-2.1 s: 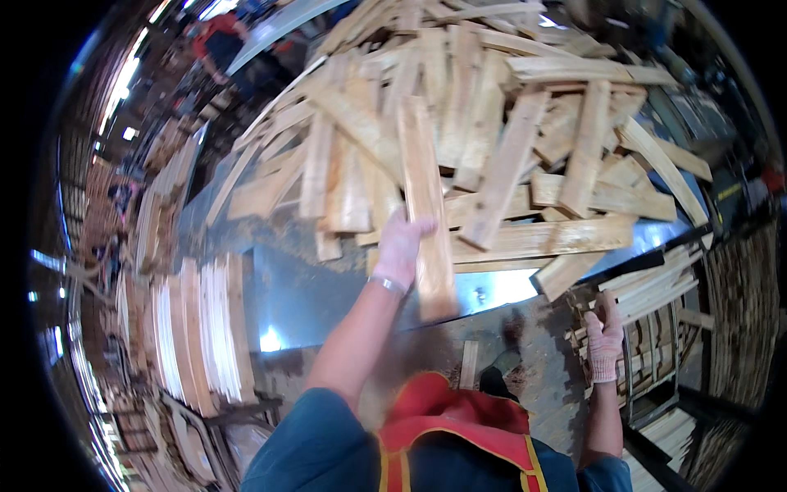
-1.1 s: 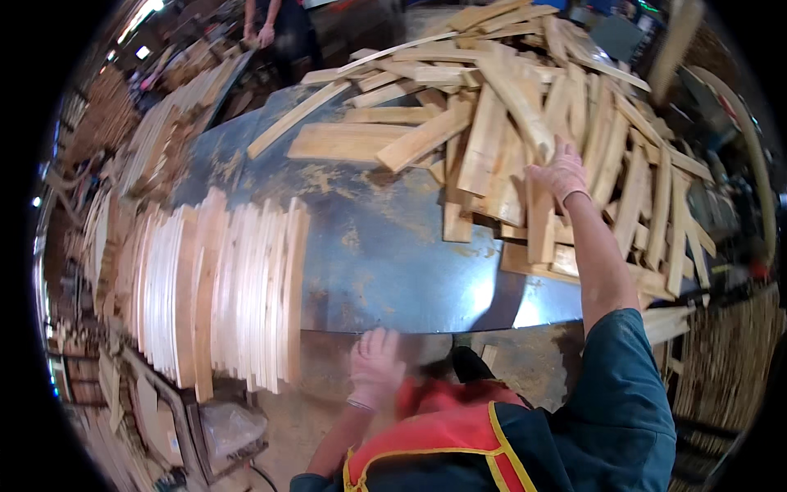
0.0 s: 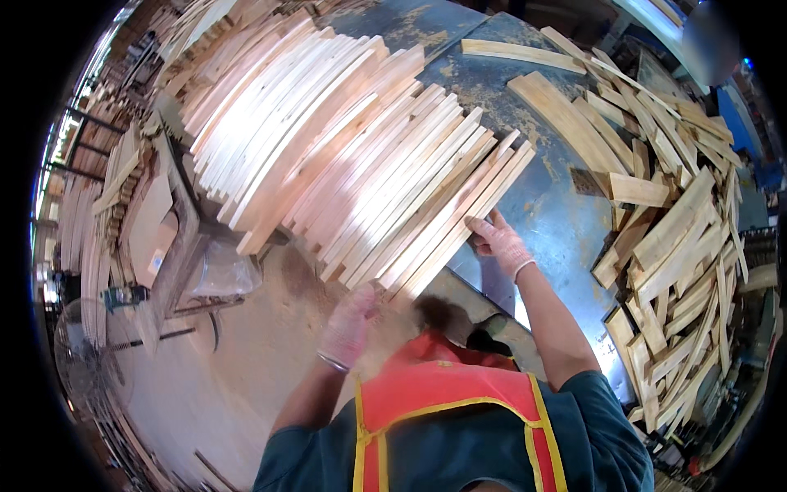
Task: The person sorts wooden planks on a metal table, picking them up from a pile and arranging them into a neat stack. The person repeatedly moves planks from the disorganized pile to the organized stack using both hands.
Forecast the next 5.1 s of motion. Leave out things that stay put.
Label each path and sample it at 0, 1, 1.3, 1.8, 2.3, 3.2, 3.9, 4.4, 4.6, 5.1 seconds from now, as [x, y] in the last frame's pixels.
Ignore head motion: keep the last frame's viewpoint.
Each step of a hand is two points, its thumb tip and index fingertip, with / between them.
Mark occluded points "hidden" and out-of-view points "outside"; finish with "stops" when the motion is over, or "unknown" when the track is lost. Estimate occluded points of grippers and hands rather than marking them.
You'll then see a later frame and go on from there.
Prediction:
pale wooden plank: [465, 224] [450, 217] [450, 217] hidden hidden hidden hidden hidden hidden hidden
tan wooden plank: hidden [679, 186] [600, 210] [476, 219] hidden hidden hidden hidden hidden hidden
wide bundle of pale planks: hidden hidden hidden [413, 198] [449, 212] [440, 5] [411, 12] stops
light wooden plank: [523, 53] [523, 53] [523, 53] [523, 53] [523, 53] [523, 53] [523, 53] [518, 59] [504, 102] [433, 146]
tan wooden plank: hidden hidden hidden hidden hidden hidden hidden [637, 206] [591, 188] [439, 164]
left hand: [363, 285]/[375, 285] [348, 193]/[341, 155] [361, 264]/[342, 234] [304, 229]/[312, 235] [397, 260]/[401, 259] outside [456, 38]/[468, 17] [484, 69]/[488, 83] [471, 138]/[484, 141] [388, 223]/[389, 207]
right hand: [471, 218]/[476, 213] [651, 211]/[668, 195] [590, 241]/[611, 222] [465, 240]/[485, 231] [491, 248]/[517, 243] [474, 7]/[476, 15] [557, 98]/[574, 100] [624, 212]/[614, 209] [550, 197]/[539, 191] [417, 179]/[435, 179]

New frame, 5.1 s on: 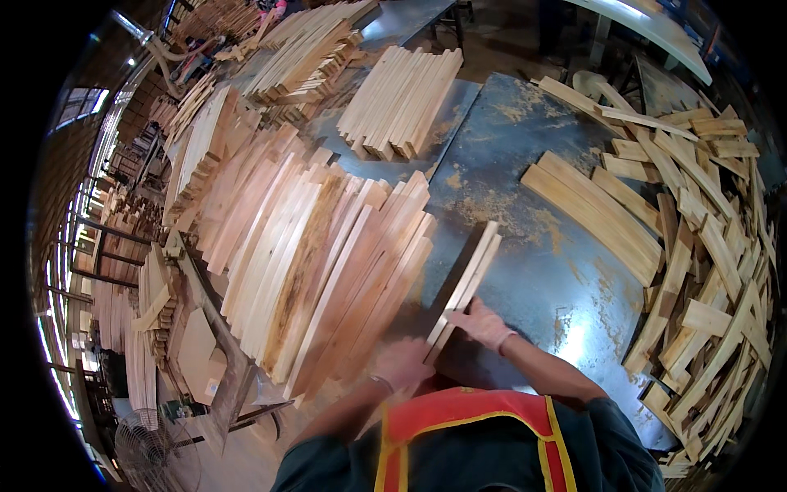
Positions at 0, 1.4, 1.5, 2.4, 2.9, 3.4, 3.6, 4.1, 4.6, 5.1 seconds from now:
golden mottled plank: hidden [681, 306] [676, 309] [416, 287] [450, 299] [500, 291] [484, 264] hidden hidden hidden
pale wooden plank: hidden [676, 329] [671, 332] [444, 265] [418, 298] [418, 298] [418, 298] [418, 298] [418, 298] hidden
left hand: [429, 370]/[427, 350] [652, 339]/[652, 333] [650, 346]/[647, 339] [393, 388]/[402, 364] [425, 373]/[440, 349] [464, 390]/[456, 359] [460, 374]/[460, 345] [256, 281]/[238, 263] [276, 302]/[255, 278] [280, 307]/[280, 287]
right hand: [449, 316]/[467, 302] [673, 327]/[690, 335] [664, 334]/[678, 340] [411, 355]/[416, 340] [443, 321]/[451, 293] [462, 336]/[464, 313] [482, 320]/[495, 293] [506, 311]/[510, 265] [513, 358]/[521, 332] [515, 373]/[519, 340]

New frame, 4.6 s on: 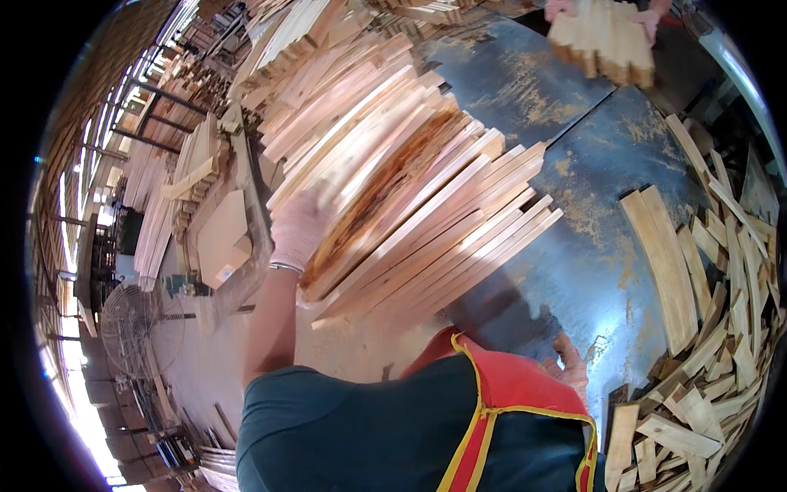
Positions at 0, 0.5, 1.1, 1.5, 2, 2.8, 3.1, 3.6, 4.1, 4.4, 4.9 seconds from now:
orange plank with bark edge: [375, 197] [372, 203] [652, 331] [655, 337] [571, 185] [385, 232] [375, 223] [486, 204] [766, 302] hidden hidden
pale plank with dark knots: hidden hidden [686, 474] [678, 465] [670, 456] [622, 411] [561, 353] [499, 263] stops
long knotted plank: hidden hidden [641, 452] [641, 452] [641, 452] [641, 452] [641, 452] [641, 452] [680, 431] [679, 422] [563, 308]
left hand: [336, 212]/[320, 178] [345, 223]/[350, 200] [637, 356]/[645, 339] [643, 353]/[651, 338] [484, 240]/[497, 189] [507, 390]/[529, 362] [364, 262]/[337, 233] [378, 265]/[371, 223] [722, 334]/[721, 316] [621, 418]/[635, 388] [514, 327]/[519, 308]
right hand: [542, 361]/[558, 339] [542, 379]/[559, 349] [620, 405]/[635, 380] unknown

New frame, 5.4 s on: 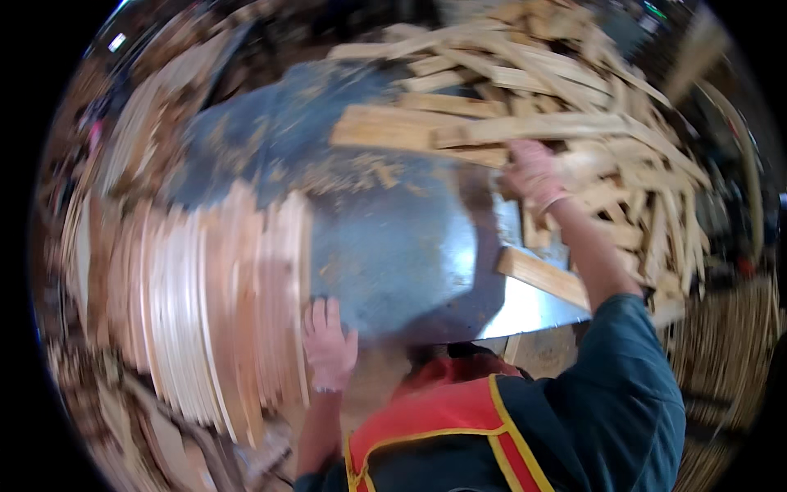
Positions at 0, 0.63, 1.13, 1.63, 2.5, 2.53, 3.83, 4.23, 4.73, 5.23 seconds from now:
long knotted plank: [301, 295] [317, 286] [317, 286] hidden hidden hidden hidden hidden hidden hidden
broad yellowish plank: hidden [589, 163] [552, 210] [475, 259] [475, 259] [475, 259] [359, 333] [333, 305] hidden hidden
long pale plank: hidden [606, 126] [541, 129] [475, 176] [415, 125] stops
pinkish wooden plank: hidden hidden hidden hidden hidden hidden [330, 281] [294, 265] [309, 259] [477, 21]
pale yellow plank: hidden hidden hidden [622, 149] [591, 157] [591, 158] [384, 303] [357, 307] [330, 257] [346, 280]
left hand: [352, 330]/[331, 300] [432, 292]/[429, 253] [462, 301]/[445, 253] [332, 322]/[314, 289] [339, 312]/[316, 287] [362, 309]/[340, 280] [363, 363]/[335, 341] [332, 361]/[320, 334] [347, 336]/[336, 312] [365, 341]/[335, 318]
right hand: [507, 163]/[509, 144] [571, 161]/[565, 168] [546, 166]/[546, 140] [501, 199]/[499, 195] [547, 170]/[545, 134] [546, 170]/[542, 135] [358, 244]/[378, 251] [342, 276]/[346, 276] [340, 288]/[332, 296] [467, 81]/[464, 74]

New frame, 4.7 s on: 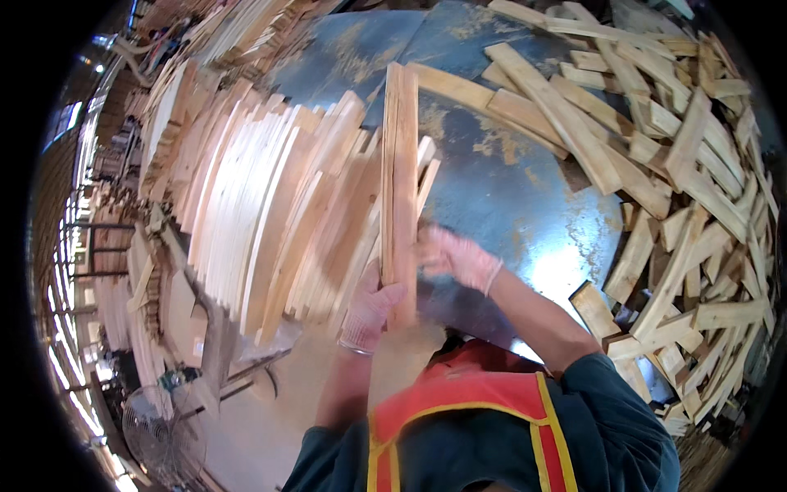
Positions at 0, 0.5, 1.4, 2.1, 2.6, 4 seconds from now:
pinkish wooden plank: [401, 197] [664, 43] hidden hidden hidden hidden
pale yellow plank: [423, 203] [428, 232] [407, 241] hidden hidden hidden
long light plank: hidden hidden [514, 199] [438, 244] [438, 244] hidden
honey-colored plank: [480, 98] [480, 98] [480, 98] [480, 98] [533, 163] hidden
bundle of pale planks: hidden hidden hidden [391, 240] [391, 240] [505, 48]
left hand: [404, 291]/[404, 260] [417, 299]/[400, 264] [366, 320]/[341, 295] [316, 344]/[333, 336] [303, 329]/[318, 322] [402, 169]/[345, 97]
right hand: [419, 239]/[407, 242] [636, 98]/[633, 89] [495, 244]/[509, 214] [493, 164]/[504, 135] [534, 215]/[546, 193] [528, 168]/[557, 120]

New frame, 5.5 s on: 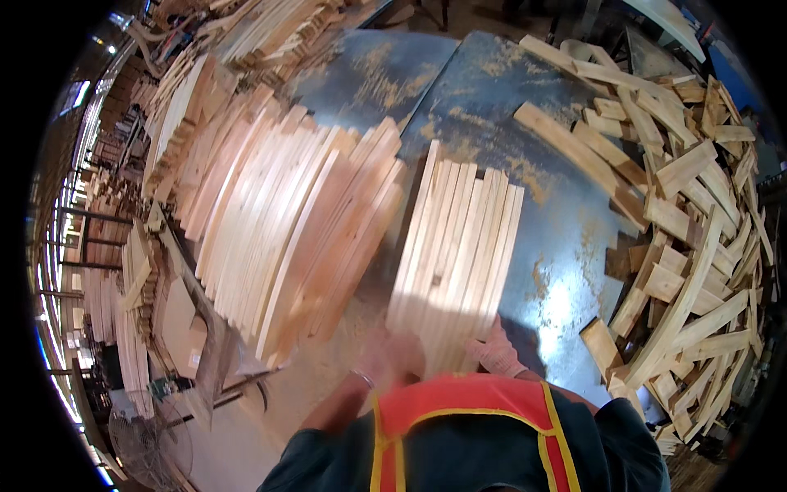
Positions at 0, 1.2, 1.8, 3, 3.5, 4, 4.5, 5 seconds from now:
bundle of pale planks: [455, 264] [417, 57] stops
honey-colored plank: [580, 160] [580, 160] [519, 192] [401, 234] [401, 234] hidden hidden hidden
pale wooden plank: hidden hidden [683, 297] [693, 332] [622, 279] [512, 242] [388, 242] [388, 242]
broad tan plank: hidden hidden hidden [698, 287] [698, 287] [698, 287] [698, 287] [654, 309]
left hand: [405, 331]/[401, 314] [375, 72]/[372, 57] [477, 247]/[469, 202] [435, 303]/[442, 268] [574, 303]/[574, 291] [459, 289]/[461, 269] [426, 286]/[426, 251] [547, 333]/[557, 291]
right hand: [466, 337]/[494, 308] [485, 145]/[509, 121] [666, 297]/[688, 299] [661, 298]/[678, 300] [673, 310]/[678, 307] [636, 286]/[636, 282] [635, 334]/[660, 330] [681, 309]/[675, 302]

